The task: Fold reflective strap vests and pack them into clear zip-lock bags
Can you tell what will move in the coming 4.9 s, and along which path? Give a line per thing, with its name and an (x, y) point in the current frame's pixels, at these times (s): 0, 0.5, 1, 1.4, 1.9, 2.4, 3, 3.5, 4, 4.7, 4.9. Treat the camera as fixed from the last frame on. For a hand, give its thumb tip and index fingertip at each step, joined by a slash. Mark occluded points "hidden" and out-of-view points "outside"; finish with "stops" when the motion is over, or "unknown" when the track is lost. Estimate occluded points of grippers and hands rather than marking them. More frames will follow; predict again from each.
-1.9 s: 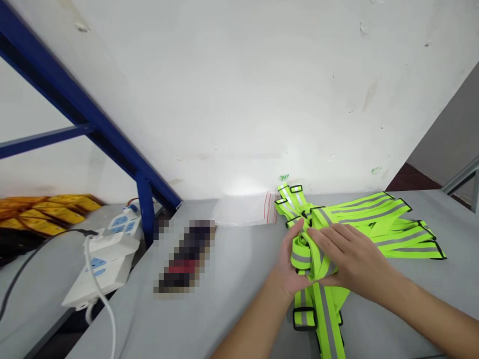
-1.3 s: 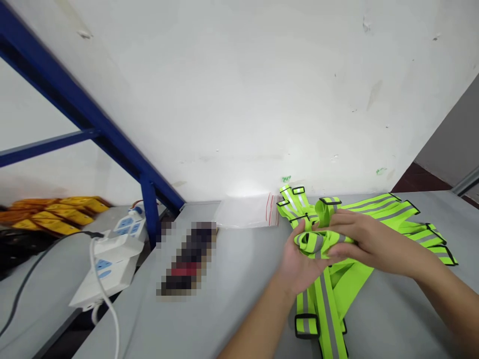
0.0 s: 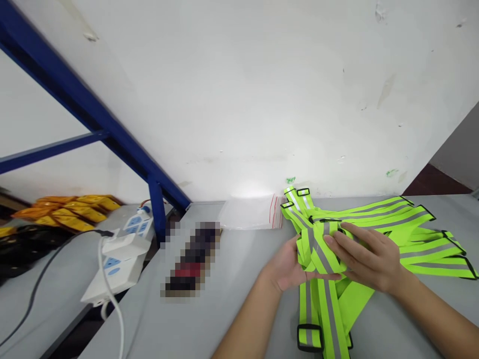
neon green reflective strap vest: (320, 249) (313, 264) (317, 260) (309, 272) (329, 233) (323, 231) (331, 227) (338, 235) (338, 236) (324, 224) (325, 231)
left hand: (314, 232)/(334, 234) (306, 236)/(327, 240) (298, 219)/(326, 223) (294, 221)/(318, 240) (310, 223)/(320, 219) (302, 228)/(304, 230) (323, 232)/(325, 248) (325, 233)/(323, 253) (340, 242)/(334, 230) (322, 236)/(329, 231) (323, 228)/(334, 223)
right hand: (339, 252)/(325, 242) (334, 271)/(321, 272) (336, 265)/(315, 244) (316, 293)/(308, 245) (337, 222)/(326, 218) (321, 237)/(323, 213) (333, 229)/(333, 214) (343, 223)/(333, 210) (340, 226)/(330, 220) (328, 246)/(325, 217) (334, 246)/(328, 220)

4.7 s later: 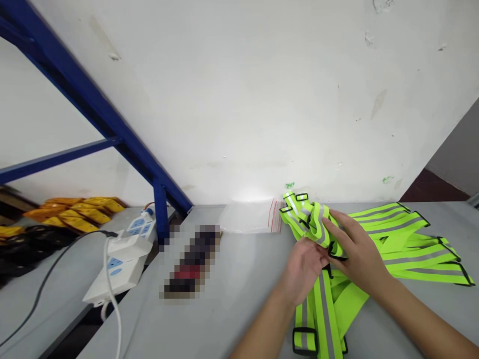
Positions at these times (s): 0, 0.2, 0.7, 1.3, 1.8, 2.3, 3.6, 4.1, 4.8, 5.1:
neon green reflective strap vest: (320, 227) (321, 235) (320, 227) (315, 231) (312, 229) (307, 241) (309, 250) (304, 252) (304, 242) (307, 248)
left hand: (318, 239)/(324, 235) (318, 232)/(329, 226) (317, 232)/(306, 213) (317, 223)/(305, 227) (317, 240)/(306, 225) (296, 250)/(296, 225) (304, 254)/(305, 253) (292, 245)/(297, 236) (310, 265)/(325, 268) (314, 281)/(327, 282)
right hand: (324, 250)/(321, 221) (330, 250)/(324, 224) (346, 241)/(326, 228) (335, 245)/(320, 242) (333, 247)/(323, 250) (331, 258)/(320, 258) (335, 262)/(311, 252) (316, 266)/(311, 266) (327, 255)/(308, 244) (332, 263)/(307, 244)

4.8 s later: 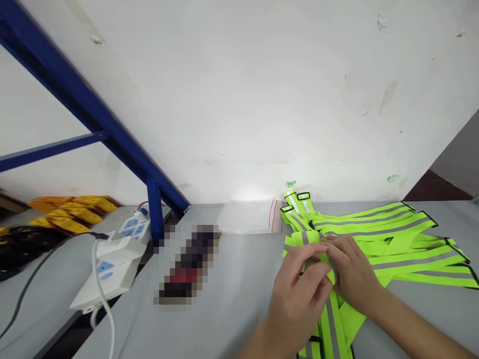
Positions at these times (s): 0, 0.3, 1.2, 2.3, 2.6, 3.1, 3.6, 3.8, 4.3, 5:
neon green reflective strap vest: (308, 244) (313, 251) (314, 255) (320, 244) (317, 241) (322, 253) (318, 252) (323, 253) (322, 248) (318, 261)
clear zip-lock bag: (250, 217) (250, 217) (250, 217) (243, 219) (254, 198) (298, 218) (297, 217) (296, 218) (307, 212) (293, 222)
left hand: (316, 270)/(333, 274) (321, 288)/(337, 291) (323, 257)/(315, 240) (264, 220)/(265, 223) (269, 227)/(272, 224) (298, 250)/(303, 252) (303, 246)/(307, 250) (311, 251)/(315, 256) (299, 246)/(301, 246) (304, 240)/(310, 233)
right hand: (333, 258)/(313, 247) (338, 266)/(312, 246) (320, 269)/(319, 236) (343, 242)/(323, 235) (344, 242)/(315, 234) (340, 268)/(324, 264) (338, 252)/(313, 247) (344, 247)/(318, 241) (334, 247)/(325, 232) (324, 267)/(310, 247)

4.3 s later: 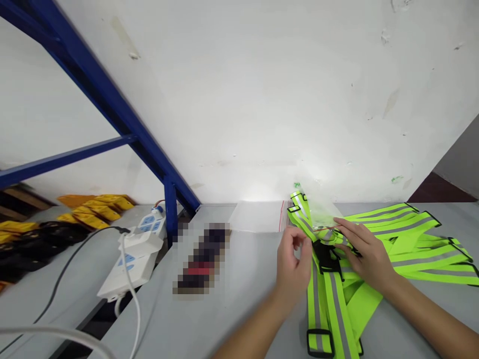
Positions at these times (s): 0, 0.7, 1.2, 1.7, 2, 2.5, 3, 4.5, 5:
neon green reflective strap vest: (329, 242) (326, 253) (327, 243) (325, 239) (327, 240) (332, 241) (321, 241) (325, 236) (323, 240)
clear zip-lock bag: (316, 207) (303, 216) (308, 214) (283, 233) (283, 249) (286, 264) (288, 240) (288, 239) (287, 228)
left hand: (308, 239)/(310, 239) (313, 234)/(318, 228) (305, 239)/(309, 239) (319, 250)/(320, 261) (323, 256)/(322, 267) (336, 266)/(333, 274) (322, 237)/(319, 241) (318, 239)/(327, 230) (317, 237)/(319, 234)
right hand: (340, 241)/(332, 227) (331, 259)/(318, 240) (335, 246)/(328, 229) (335, 245)/(325, 229) (337, 243)/(329, 226) (337, 245)/(328, 229) (335, 249)/(320, 238) (325, 256)/(313, 245) (331, 263)/(321, 260)

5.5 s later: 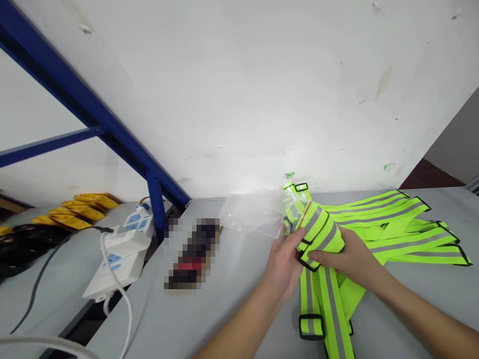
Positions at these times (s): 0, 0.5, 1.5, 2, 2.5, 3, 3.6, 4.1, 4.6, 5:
clear zip-lock bag: (263, 211) (273, 207) (274, 206) (275, 208) (281, 207) (295, 208) (303, 204) (307, 202) (309, 204) (304, 205)
left hand: (304, 225)/(304, 211) (307, 230)/(311, 218) (313, 238)/(308, 212) (298, 228)/(309, 220) (312, 235)/(316, 223) (321, 237)/(317, 221) (304, 229)/(307, 225) (307, 229)/(313, 229) (313, 233)/(314, 233) (306, 227)/(309, 228)
right hand: (311, 253)/(310, 238) (313, 260)/(307, 244) (323, 243)/(322, 219) (320, 250)/(321, 215) (327, 249)/(329, 216) (321, 246)/(328, 214) (326, 280)/(327, 218) (326, 249)/(318, 234) (338, 238)/(327, 231) (333, 238)/(326, 227)

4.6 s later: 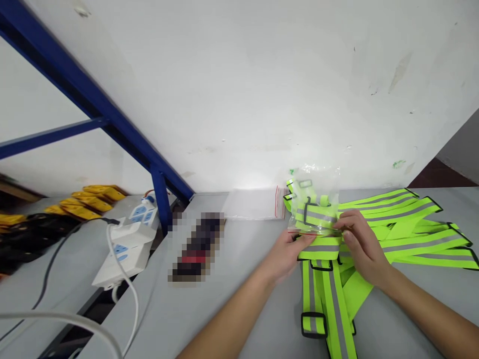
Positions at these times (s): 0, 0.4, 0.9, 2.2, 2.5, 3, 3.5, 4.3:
neon green reflective strap vest: (318, 234) (313, 229) (314, 229) (316, 234) (315, 231) (313, 224) (318, 223) (320, 220)
clear zip-lock bag: (314, 201) (308, 202) (308, 202) (319, 205) (317, 207) (314, 213) (317, 209) (318, 213)
left hand: (317, 232)/(318, 232) (310, 225)/(313, 226) (311, 225)/(318, 224) (325, 239)/(323, 230) (314, 225)/(313, 225) (308, 222)/(306, 219) (305, 222)/(312, 230) (317, 240)/(326, 263)
right hand: (344, 238)/(332, 230) (338, 237)/(331, 226) (338, 230)/(331, 228) (332, 233)/(337, 235) (335, 237)/(335, 243) (330, 245)/(329, 249) (318, 250)/(329, 233) (327, 230)/(328, 242)

